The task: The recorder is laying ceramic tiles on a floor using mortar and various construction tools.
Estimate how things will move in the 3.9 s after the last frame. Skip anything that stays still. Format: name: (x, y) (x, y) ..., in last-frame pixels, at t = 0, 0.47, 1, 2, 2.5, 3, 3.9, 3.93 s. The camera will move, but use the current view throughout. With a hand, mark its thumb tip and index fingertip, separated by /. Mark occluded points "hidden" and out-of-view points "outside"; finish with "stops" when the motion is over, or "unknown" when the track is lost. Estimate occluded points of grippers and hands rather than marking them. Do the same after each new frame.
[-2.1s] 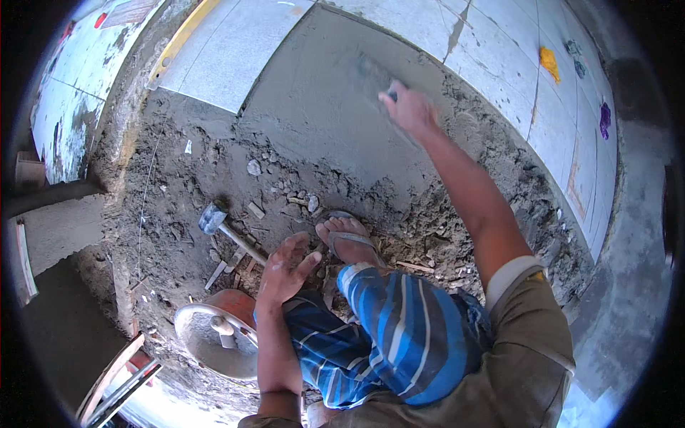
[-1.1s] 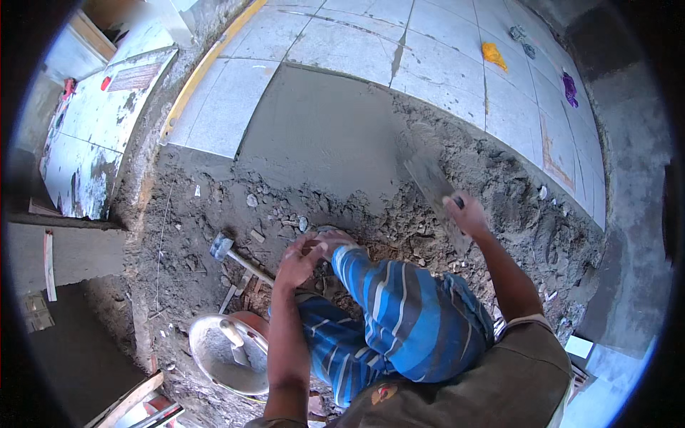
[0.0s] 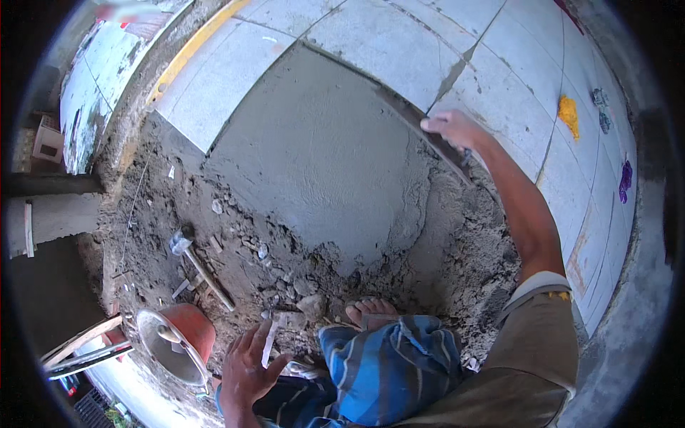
rectangular mortar float: (427, 131) (414, 136) (389, 156) (354, 77) (317, 203) (414, 142) (329, 108) (329, 102)
left hand: (284, 358)/(262, 321) (271, 359)/(249, 326) (275, 357)/(250, 320) (262, 373)/(232, 346) (279, 374)/(245, 348) (272, 372)/(247, 349) (261, 363)/(240, 343) (262, 364)/(240, 343)
right hand: (423, 127)/(430, 131) (414, 128)/(426, 124) (386, 169)/(402, 161) (341, 76)/(358, 72) (322, 209)/(328, 190) (404, 142)/(418, 141) (311, 106)/(322, 95) (316, 99)/(327, 86)

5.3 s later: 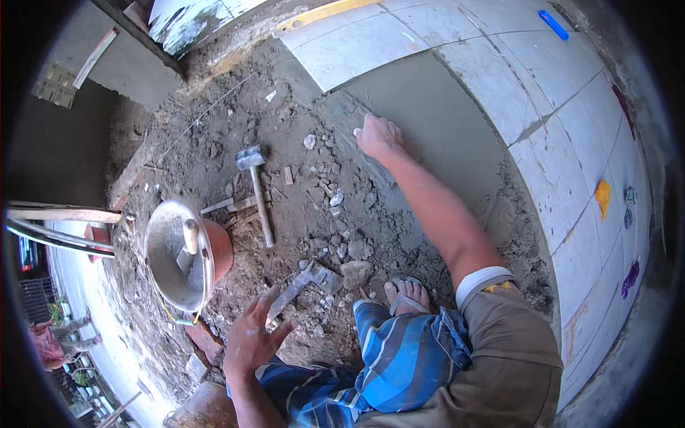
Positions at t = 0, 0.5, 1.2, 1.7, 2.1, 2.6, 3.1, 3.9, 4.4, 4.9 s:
rectangular mortar float: (366, 137) (383, 128) (399, 148) (443, 136) (442, 183) (420, 192) (451, 201) (437, 184) hidden hidden
left hand: (297, 325)/(273, 289) (312, 314)/(290, 277) (308, 316)/(287, 278) (307, 315)/(285, 279) (307, 310)/(285, 272) (299, 308)/(283, 273) (304, 317)/(282, 278) (315, 341)/(286, 295) (286, 353)/(247, 312) (278, 382)/(249, 351)
right hand: (359, 133)/(370, 127) (374, 120)/(387, 116) (402, 139)/(413, 137) (438, 124)/(448, 124) (443, 186)/(453, 184) (422, 195)/(432, 191) (452, 206)/(461, 203) (435, 185)/(448, 182) (512, 248)/(521, 242) (362, 231)/(360, 211)

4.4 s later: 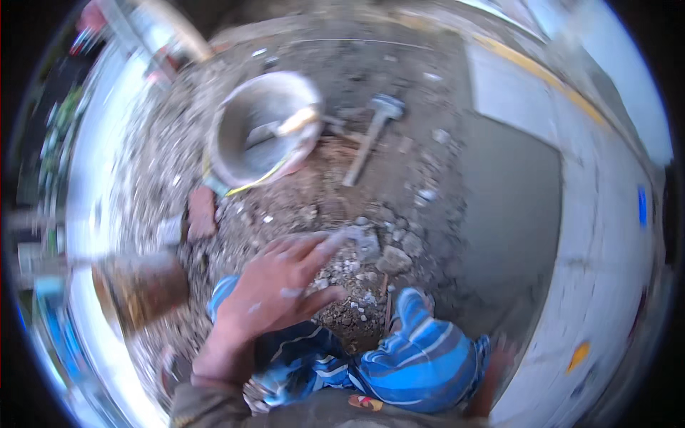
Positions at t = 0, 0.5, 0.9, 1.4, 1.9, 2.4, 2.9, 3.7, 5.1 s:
steel trowel with wooden handle: (280, 128) (280, 128) (279, 125) (276, 129) (277, 129) (401, 183) (515, 194) (497, 172) (466, 186)
left hand: (339, 289)/(335, 227) (306, 313)/(298, 264) (265, 312)/(257, 270) (234, 329)/(235, 285) (254, 321)/(248, 275) (261, 273)/(256, 244) (277, 229)/(272, 210) (296, 221)/(288, 202) (356, 279)/(351, 240)
right hand: (496, 334)/(503, 334) (443, 235)/(450, 220) (298, 125)/(302, 119) (285, 132)/(304, 131) (294, 132)/(314, 140) (409, 204)/(405, 214) (510, 204)/(504, 211) (496, 176)/(490, 186) (473, 202)/(469, 209)

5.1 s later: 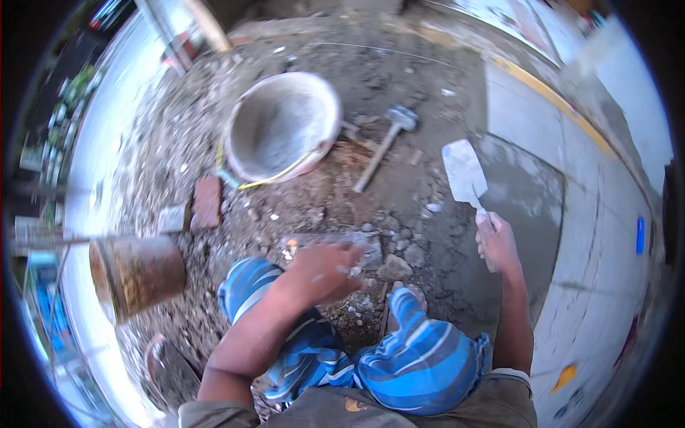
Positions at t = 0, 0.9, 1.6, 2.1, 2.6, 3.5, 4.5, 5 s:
steel trowel with wooden handle: (473, 197) (294, 147) (412, 192) (527, 225) (514, 216) (532, 258) (520, 288) (489, 240)
left hand: (359, 283)/(357, 244) (367, 264)/(368, 238) (370, 292)/(378, 254) (371, 271)/(371, 236) (369, 259)/(367, 230) (374, 258)/(374, 227) (377, 260)/(379, 226) (396, 274)/(388, 231)
right hand: (480, 214)/(476, 221) (290, 148)/(312, 151) (427, 211)/(424, 219) (526, 233)/(518, 240) (518, 228)/(509, 233) (533, 269)/(523, 272) (520, 301)/(510, 304) (488, 262)/(481, 266)

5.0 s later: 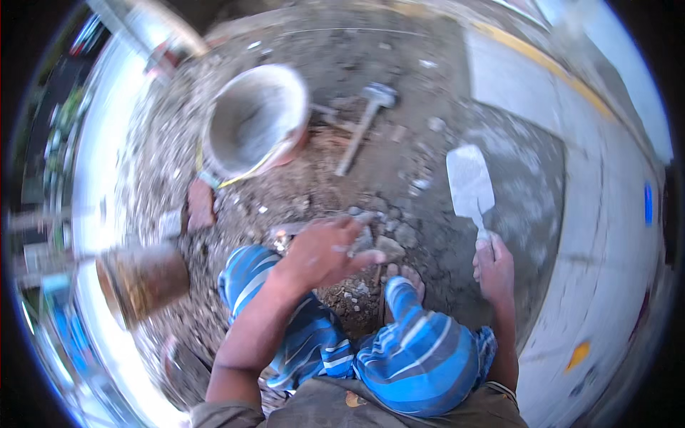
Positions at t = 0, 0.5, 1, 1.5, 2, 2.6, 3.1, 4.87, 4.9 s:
steel trowel with wooden handle: (477, 214) (273, 115) (274, 113) (438, 206) (524, 270) (526, 274) (546, 209) (508, 266) (515, 262)
left hand: (374, 259)/(363, 214) (360, 238)/(336, 215) (367, 242)/(349, 213) (363, 248)/(359, 212) (367, 237)/(364, 206) (362, 233)/(359, 204) (358, 231)/(354, 202) (370, 234)/(366, 201) (372, 235)/(368, 202)
right hand: (478, 239)/(472, 243) (276, 112)/(293, 111) (288, 114)/(304, 121) (447, 233)/(440, 232) (521, 285)/(515, 284) (526, 287)/(518, 288) (549, 219)/(542, 225) (507, 281)/(500, 287) (514, 274)/(506, 280)

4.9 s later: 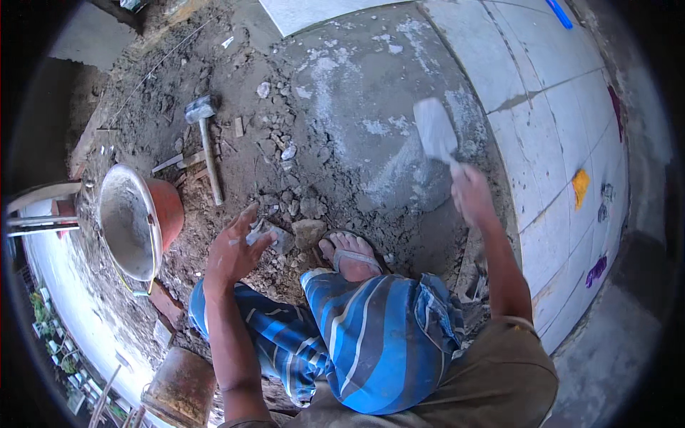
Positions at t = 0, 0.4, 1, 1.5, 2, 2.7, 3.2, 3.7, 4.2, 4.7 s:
steel trowel with wooden handle: (446, 156) (397, 144) (428, 160) (135, 212) hidden hidden hidden hidden hidden (152, 254)
large light-gray ceramic tile: outside outside outside outside outside outside outside outside outside (496, 295)
left hand: (273, 236)/(253, 207) (263, 240)/(242, 214) (259, 271)/(223, 233) (230, 393)/(192, 362) outside/(345, 426) outside outside outside outside (310, 195)/(314, 202)
right hand: (452, 169)/(449, 179) (419, 159)/(417, 166) (437, 170)/(433, 178) (137, 225)/(140, 206) outside/(309, 424) outside outside outside outside (536, 372)/(522, 356)

